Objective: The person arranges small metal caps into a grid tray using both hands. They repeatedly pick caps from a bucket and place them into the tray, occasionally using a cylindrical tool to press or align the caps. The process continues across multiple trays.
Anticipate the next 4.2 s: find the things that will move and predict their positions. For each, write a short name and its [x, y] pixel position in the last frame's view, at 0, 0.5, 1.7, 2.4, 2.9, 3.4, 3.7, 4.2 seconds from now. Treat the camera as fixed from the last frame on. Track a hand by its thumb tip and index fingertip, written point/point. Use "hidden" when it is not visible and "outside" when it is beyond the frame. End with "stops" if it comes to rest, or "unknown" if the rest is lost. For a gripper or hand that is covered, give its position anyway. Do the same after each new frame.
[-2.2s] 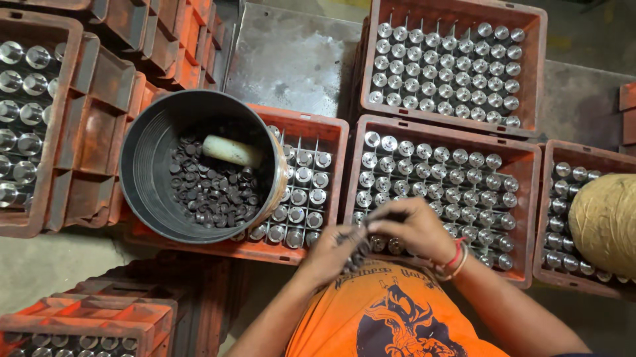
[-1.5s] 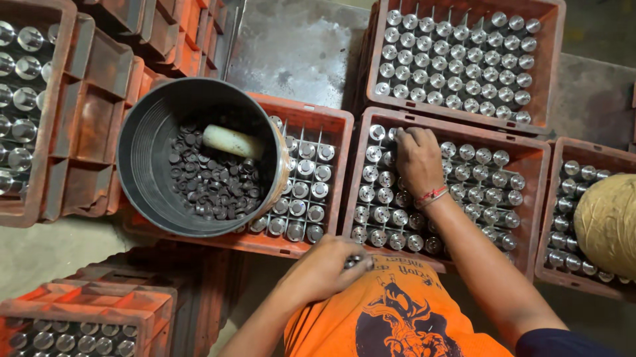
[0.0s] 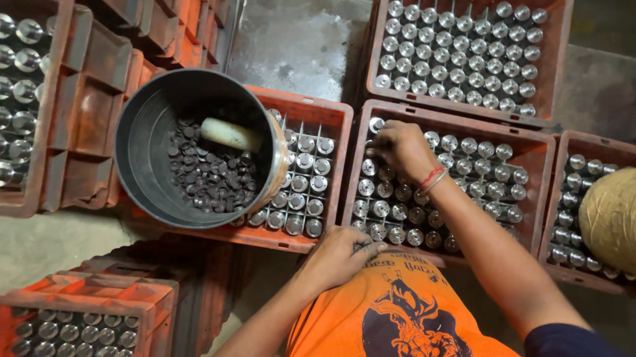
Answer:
handful of small dark metal caps: [360, 246] [364, 245] [347, 241] [344, 253] [347, 254] [344, 255] [343, 255] [353, 251]
left hand: [384, 246]/[367, 251] [380, 247]/[367, 246] [359, 236]/[358, 239] [356, 253]/[353, 253] [355, 229]/[360, 239] [370, 262]/[358, 256] [360, 253]/[357, 254] [352, 228]/[363, 245]
right hand: [371, 152]/[376, 145] [368, 241]/[371, 238] [366, 240]/[362, 235] [407, 172]/[394, 152] [357, 243]/[359, 231] [397, 182]/[387, 163] [391, 196]/[379, 174] [366, 229]/[369, 214]

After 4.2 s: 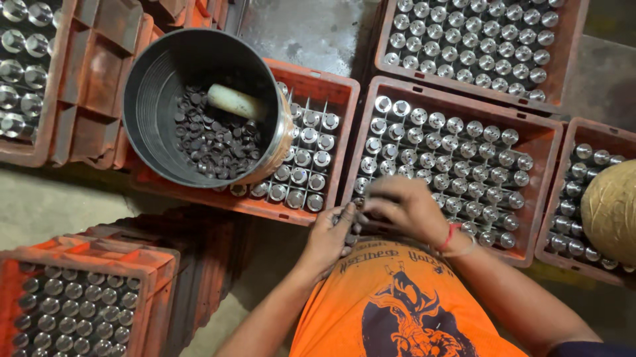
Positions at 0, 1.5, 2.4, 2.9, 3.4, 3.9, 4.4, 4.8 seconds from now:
handful of small dark metal caps: [352, 230] [353, 249] [329, 243] [331, 246] [331, 243] [324, 252] [340, 238] [347, 239]
left hand: [353, 207]/[362, 225] [355, 225]/[362, 236] [338, 226]/[335, 239] [337, 217]/[345, 226] [351, 240]/[340, 253] [333, 257]/[332, 255] [346, 244]/[354, 232] [354, 245]/[350, 242]
right hand: [367, 206]/[370, 193] [375, 204]/[370, 190] [368, 213]/[371, 205] [340, 241]/[346, 233] [369, 219]/[367, 203] [379, 221]/[369, 209] [349, 246]/[353, 235] [388, 188]/[393, 181]

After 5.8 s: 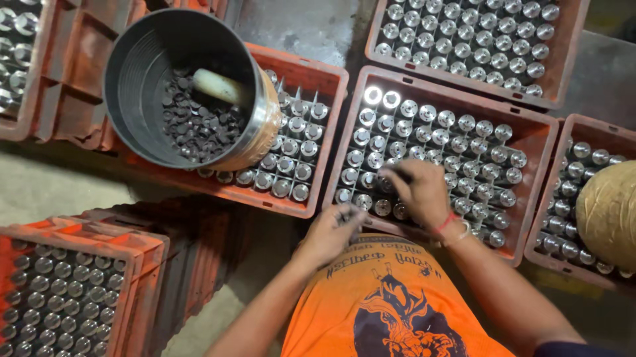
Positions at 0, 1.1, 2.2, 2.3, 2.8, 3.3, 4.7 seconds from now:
handful of small dark metal caps: [345, 217] [354, 214] [346, 219] [345, 217] [338, 216] [350, 203] [360, 227]
left hand: [365, 216]/[367, 221] [367, 216]/[357, 217] [356, 217]/[360, 222] [355, 216]/[361, 220] [343, 221]/[347, 218] [355, 200]/[348, 198] [369, 202]/[367, 210]
right hand: [383, 173]/[385, 170] [407, 126]/[414, 120] [359, 224]/[353, 204] [364, 226]/[357, 207] [402, 145]/[407, 133] [363, 207]/[367, 198] [373, 219]/[374, 210]

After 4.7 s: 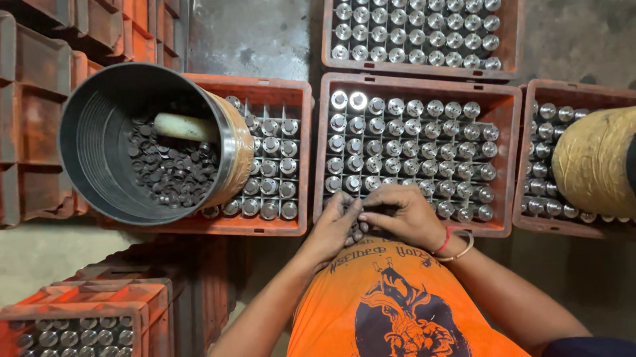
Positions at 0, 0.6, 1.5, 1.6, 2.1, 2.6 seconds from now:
handful of small dark metal caps: [355, 227] [351, 231] [353, 241] [352, 243] [349, 256] [345, 236]
left hand: [358, 201]/[358, 209] [355, 219]/[359, 219] [350, 229]/[364, 233] [349, 230]/[362, 233] [367, 251]/[361, 255] [362, 236]/[357, 235]
right hand: [365, 220]/[365, 210] [390, 186]/[377, 158] [375, 183]/[376, 177] [376, 187]/[374, 182] [402, 169]/[407, 156] [588, 156]/[610, 145]

